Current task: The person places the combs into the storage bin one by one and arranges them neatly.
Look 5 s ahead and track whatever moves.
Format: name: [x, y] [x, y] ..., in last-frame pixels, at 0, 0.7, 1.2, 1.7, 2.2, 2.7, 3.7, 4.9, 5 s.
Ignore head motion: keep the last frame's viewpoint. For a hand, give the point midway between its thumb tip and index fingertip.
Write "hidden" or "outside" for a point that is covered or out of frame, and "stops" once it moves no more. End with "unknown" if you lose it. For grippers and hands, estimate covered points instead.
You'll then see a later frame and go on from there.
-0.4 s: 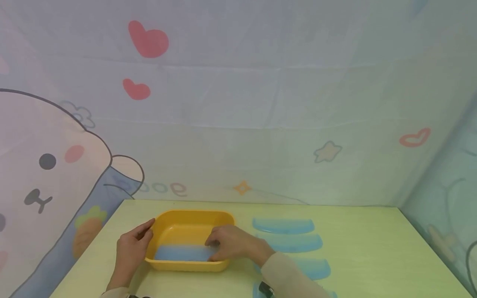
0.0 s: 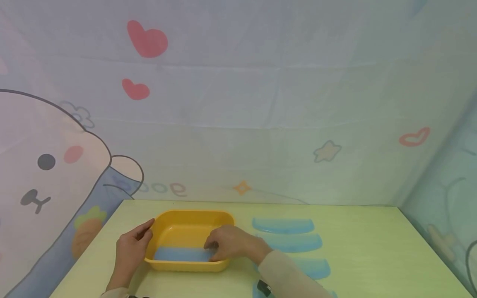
right hand: [208, 249] [205, 247] [217, 236] [243, 236] [267, 243] [286, 256] [311, 286] unknown

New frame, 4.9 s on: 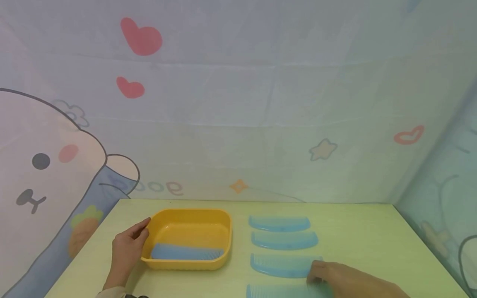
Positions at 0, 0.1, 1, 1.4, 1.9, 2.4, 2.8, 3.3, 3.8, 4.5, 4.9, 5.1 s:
translucent blue comb: hidden hidden [272, 275] [254, 261] [230, 243] [206, 236] [192, 236] [187, 243] [186, 248] [185, 252] stops

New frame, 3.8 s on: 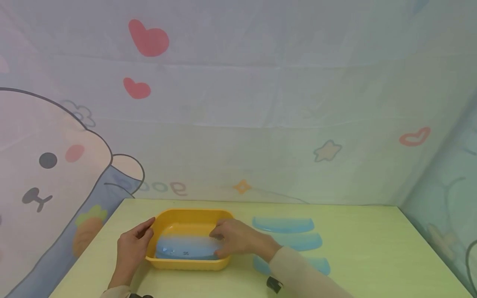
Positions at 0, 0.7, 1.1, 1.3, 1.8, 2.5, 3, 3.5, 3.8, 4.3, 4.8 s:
right hand: [213, 240] [212, 246] [212, 248] [212, 248] [211, 248] [218, 237] [241, 235] [266, 237] [280, 239] [297, 247] [304, 254]

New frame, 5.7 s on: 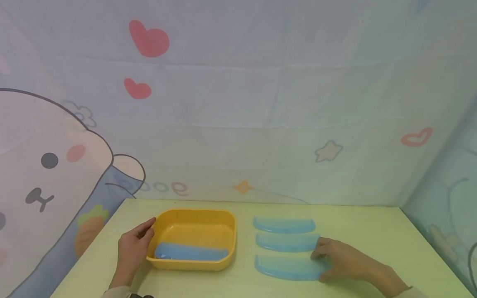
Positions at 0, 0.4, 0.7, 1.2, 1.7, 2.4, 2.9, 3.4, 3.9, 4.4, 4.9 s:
translucent blue comb: [292, 268] [292, 268] [291, 268] [287, 255] [271, 239] [235, 225] [219, 221] [203, 222] [197, 229] [197, 234] [197, 237]
right hand: [308, 263] [308, 259] [306, 261] [302, 250] [286, 236] [254, 223] [239, 220] [225, 220] [219, 224] [217, 227] [219, 233]

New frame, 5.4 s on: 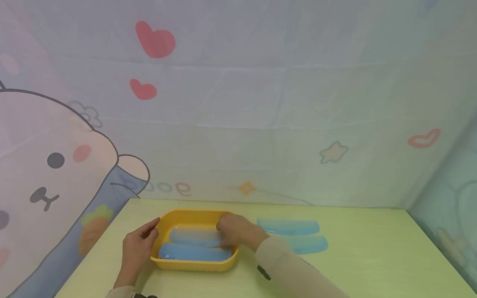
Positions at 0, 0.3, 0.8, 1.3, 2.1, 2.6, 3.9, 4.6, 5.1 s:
translucent blue comb: [300, 244] [300, 244] [300, 244] [300, 244] [300, 244] [300, 244] [294, 244] [292, 247] [290, 246]
right hand: [224, 234] [225, 235] [224, 235] [219, 225] [253, 221] [276, 222] [306, 234] [305, 243] [304, 244]

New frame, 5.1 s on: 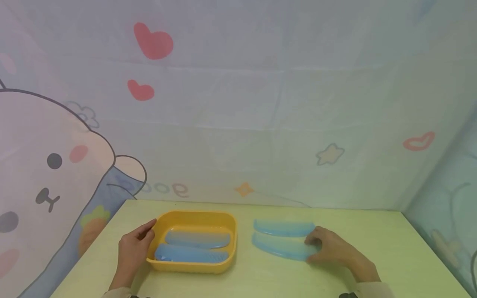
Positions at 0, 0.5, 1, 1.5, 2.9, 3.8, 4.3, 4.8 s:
translucent blue comb: [285, 248] [285, 246] [284, 246] [281, 245] [244, 224] [214, 222] [206, 224] [201, 232]
right hand: [301, 245] [300, 244] [298, 246] [295, 245] [262, 223] [237, 221] [228, 221] [221, 225]

